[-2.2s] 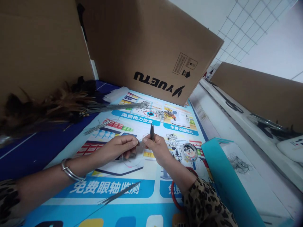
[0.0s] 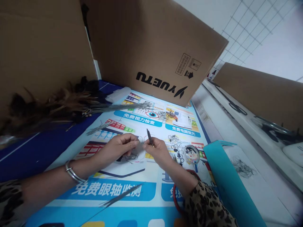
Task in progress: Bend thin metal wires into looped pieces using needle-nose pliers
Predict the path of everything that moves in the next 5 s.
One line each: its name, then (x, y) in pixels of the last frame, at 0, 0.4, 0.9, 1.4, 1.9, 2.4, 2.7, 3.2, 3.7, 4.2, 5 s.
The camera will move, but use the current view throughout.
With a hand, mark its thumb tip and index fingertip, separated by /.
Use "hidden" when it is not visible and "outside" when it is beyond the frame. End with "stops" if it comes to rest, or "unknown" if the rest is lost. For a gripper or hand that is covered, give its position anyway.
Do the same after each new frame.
needle-nose pliers: (150, 139) (158, 142) (146, 151) (151, 150) (148, 152) (150, 148) (151, 150) (146, 153) (145, 158) stops
bunch of thin looped wire: (137, 150) (132, 157) (131, 156) (138, 157) (140, 160) (139, 155) stops
left hand: (140, 142)/(136, 146) (133, 131)/(130, 138) stops
right hand: (144, 145)/(145, 146) (157, 146)/(161, 144) (151, 152)/(153, 152) (156, 150)/(159, 152) (155, 150)/(158, 151) (157, 146)/(158, 148) (158, 149)/(160, 151) (153, 150)/(156, 152) (153, 155)/(153, 157) (150, 159)/(153, 158) (153, 158)/(153, 160)

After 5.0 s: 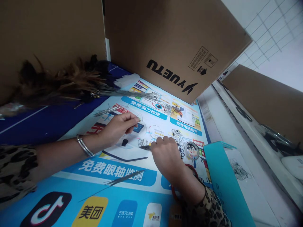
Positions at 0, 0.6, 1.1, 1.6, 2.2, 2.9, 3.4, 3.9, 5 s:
needle-nose pliers: (148, 148) (156, 141) (154, 140) (157, 138) (158, 134) (160, 138) (160, 140) (163, 137) (157, 139)
left hand: (140, 119)/(136, 126) (141, 120)/(136, 126) (141, 120)/(136, 126) (141, 120)/(136, 126) (146, 135)/(141, 139) (142, 130)/(138, 134) (142, 130)/(140, 135) (142, 130)/(139, 134) (142, 127)/(138, 132)
right hand: (157, 148)/(156, 151) (159, 142)/(163, 142) (155, 142)/(160, 142) (159, 140)/(163, 141) (167, 135)/(166, 138) (157, 141)/(162, 139) (158, 144)/(162, 142) (160, 140)/(163, 139) (152, 141)/(159, 141)

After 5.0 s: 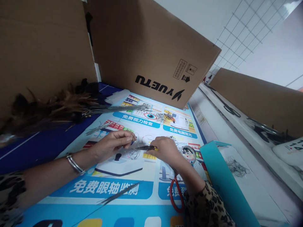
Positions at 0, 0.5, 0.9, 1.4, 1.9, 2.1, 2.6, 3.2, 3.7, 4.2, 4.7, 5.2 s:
needle-nose pliers: (149, 148) (150, 150) (155, 143) (149, 144) (153, 138) (150, 140) (149, 142) (149, 142) (149, 142) (149, 141) (148, 142) (146, 142)
left hand: (132, 138)/(129, 144) (134, 145)/(130, 151) (134, 143)/(133, 147) (136, 144)/(134, 148) (136, 138)/(133, 144) (137, 139)/(132, 146) (137, 139)/(132, 145) (136, 141)/(134, 146) (136, 140)/(132, 146) (136, 137)/(132, 144) (136, 138)/(132, 145) (136, 138)/(131, 147)
right hand: (144, 150)/(152, 149) (147, 155)/(152, 152) (152, 148)/(156, 147) (145, 147)/(150, 148) (150, 141)/(154, 142) (149, 142)/(153, 142) (148, 143)/(152, 144) (146, 144)/(150, 145) (147, 144)/(152, 144) stops

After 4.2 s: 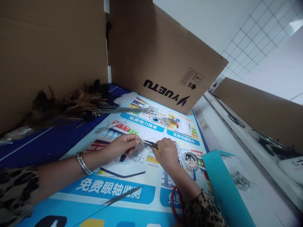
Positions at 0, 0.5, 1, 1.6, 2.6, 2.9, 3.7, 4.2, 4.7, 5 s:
needle-nose pliers: (153, 145) (152, 145) (151, 146) (151, 146) (150, 147) (150, 147) (150, 147) (150, 149) (151, 146) (144, 150)
bunch of thin looped wire: (139, 151) (139, 151) (139, 152) (139, 153) (139, 153) (139, 154) (139, 154) (139, 154) (138, 156) (132, 155)
left hand: (142, 140)/(137, 147) (142, 141)/(137, 148) (142, 141)/(136, 149) (143, 142)/(137, 149) (143, 142)/(137, 149) (143, 142)/(136, 149) (142, 142)/(136, 150) (142, 143)/(136, 150) (137, 134)/(135, 139) (138, 136)/(136, 139)
right hand: (152, 148)/(157, 147) (154, 147)/(156, 147) (153, 148)/(156, 148) (152, 149)/(156, 148) (152, 149)/(156, 148) (151, 151)/(155, 149) (151, 151)/(155, 149) (150, 152)/(155, 150) (147, 149)/(153, 149) (133, 157)/(147, 152)

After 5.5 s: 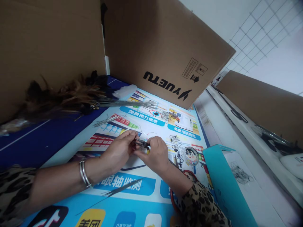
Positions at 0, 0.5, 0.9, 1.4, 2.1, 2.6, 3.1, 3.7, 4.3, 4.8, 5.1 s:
needle-nose pliers: (144, 144) (146, 144) (148, 143) (149, 143) (153, 140) (155, 138) (159, 135) (153, 142) (154, 141) stops
bunch of thin looped wire: (133, 148) (137, 147) (138, 149) (138, 149) (142, 146) (142, 145) (144, 147) (140, 149) stops
left hand: (139, 132)/(137, 135) (139, 132)/(137, 134) (137, 132)/(136, 135) (137, 133)/(137, 136) (142, 137)/(139, 141) (142, 137)/(139, 141) (143, 138)/(141, 145) (142, 137)/(139, 143) (140, 134)/(138, 139) (142, 135)/(139, 140) (142, 136)/(142, 138)
right hand: (134, 150)/(146, 144) (139, 147)/(149, 136) (140, 147)/(148, 138) (143, 147)/(145, 142) (146, 144)/(148, 145) (149, 143)/(149, 144) (153, 138)/(154, 140) (150, 145)/(152, 147) (151, 144)/(153, 147) (153, 145)/(157, 148) (153, 145)/(157, 148)

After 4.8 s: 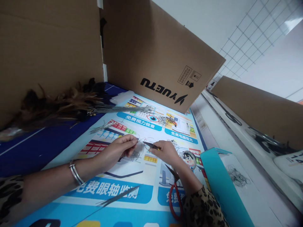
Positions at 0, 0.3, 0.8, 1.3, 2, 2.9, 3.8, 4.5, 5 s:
needle-nose pliers: (152, 146) (153, 146) (151, 148) (150, 150) (141, 149) (145, 145) (145, 145) (148, 144) (151, 142)
bunch of thin looped wire: (137, 152) (137, 153) (136, 154) (136, 157) (129, 155) (132, 154) (133, 156) (134, 157) (136, 154)
left hand: (139, 141)/(136, 146) (139, 142)/(139, 143) (140, 145)/(137, 148) (141, 147)/(136, 152) (135, 137)/(132, 141) (132, 136)/(129, 139) (132, 138)/(131, 140) (137, 138)/(133, 143) (140, 142)/(134, 148)
right hand: (150, 150)/(154, 153) (150, 150)/(154, 153) (151, 152)/(154, 153) (153, 153)/(155, 153) (129, 158)/(143, 152) (136, 151)/(146, 148) (135, 152)/(146, 146) (139, 151)/(148, 145) (142, 150)/(151, 146)

